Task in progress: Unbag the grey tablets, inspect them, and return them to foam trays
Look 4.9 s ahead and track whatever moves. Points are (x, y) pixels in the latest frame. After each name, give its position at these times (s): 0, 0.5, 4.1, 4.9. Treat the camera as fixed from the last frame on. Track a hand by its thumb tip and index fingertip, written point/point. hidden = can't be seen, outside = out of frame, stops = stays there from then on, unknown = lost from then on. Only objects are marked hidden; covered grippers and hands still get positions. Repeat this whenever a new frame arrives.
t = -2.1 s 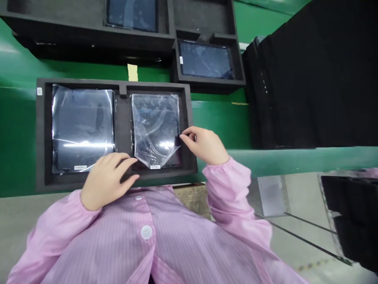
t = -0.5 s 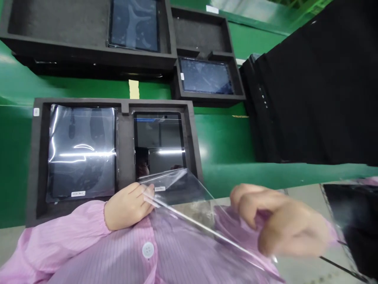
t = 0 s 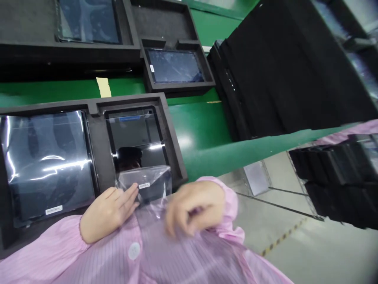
grey tablet with loose wrap: (138, 151) (138, 151) hidden (22, 136)
clear plastic wrap: (148, 201) (102, 186) hidden (32, 147)
left hand: (136, 203)/(137, 193) (118, 204)/(123, 196) unknown
right hand: (187, 240)/(194, 245) (130, 215)/(109, 224) (159, 218)/(145, 248) (155, 214)/(140, 224)

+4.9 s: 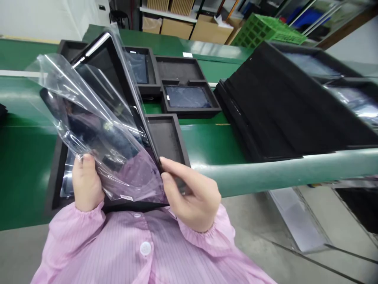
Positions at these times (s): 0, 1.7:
grey tablet with loose wrap: (106, 122) (97, 166)
clear plastic wrap: (97, 134) (78, 155)
left hand: (86, 153)/(95, 153) (92, 153)/(99, 162)
right hand: (166, 171)/(158, 166) (176, 108)/(173, 109)

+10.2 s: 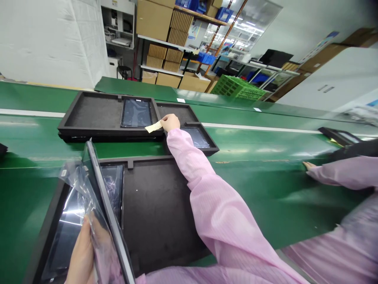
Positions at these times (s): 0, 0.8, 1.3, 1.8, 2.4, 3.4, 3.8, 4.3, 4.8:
grey tablet with loose wrap: (109, 213) (117, 214) (123, 214) (124, 210) (122, 204) (118, 197) (117, 198) (108, 204) (123, 234)
clear plastic wrap: (92, 217) (95, 221) (97, 225) (104, 218) (106, 214) (105, 207) (104, 205) (94, 202) (99, 208)
right hand: (160, 121)/(160, 122) (130, 246)/(129, 228) (139, 255)/(131, 254) (142, 256)/(139, 266) (142, 250)/(138, 256) (154, 238)/(151, 237) (157, 249)/(149, 207) (155, 248)/(149, 216) (148, 246)/(152, 232)

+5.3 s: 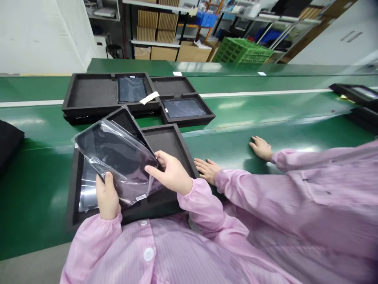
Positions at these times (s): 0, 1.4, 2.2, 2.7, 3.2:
grey tablet with loose wrap: (119, 156) (87, 90) (92, 90) stops
clear plastic wrap: (117, 162) (87, 89) (92, 89) stops
bagged grey tablet: (184, 107) (184, 107) (184, 107) (184, 106) (197, 102)
black foam tray: (180, 98) (180, 98) (180, 98) (180, 97) (191, 97)
left hand: (108, 170)/(110, 169) (92, 180)/(104, 177) (92, 182)/(95, 178) stops
right hand: (148, 169)/(151, 164) (93, 87)/(97, 85) (176, 91)/(180, 88) (195, 106)/(194, 108) (208, 103)/(204, 105)

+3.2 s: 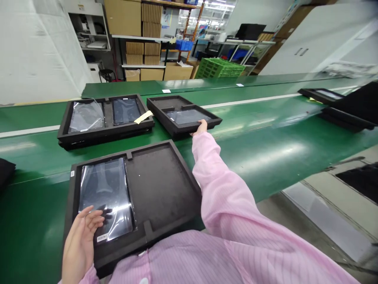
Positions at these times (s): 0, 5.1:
bagged grey tablet: (188, 117) (182, 127)
black foam tray: (181, 113) (173, 125)
left hand: (87, 214)/(90, 208) (102, 219)/(76, 227)

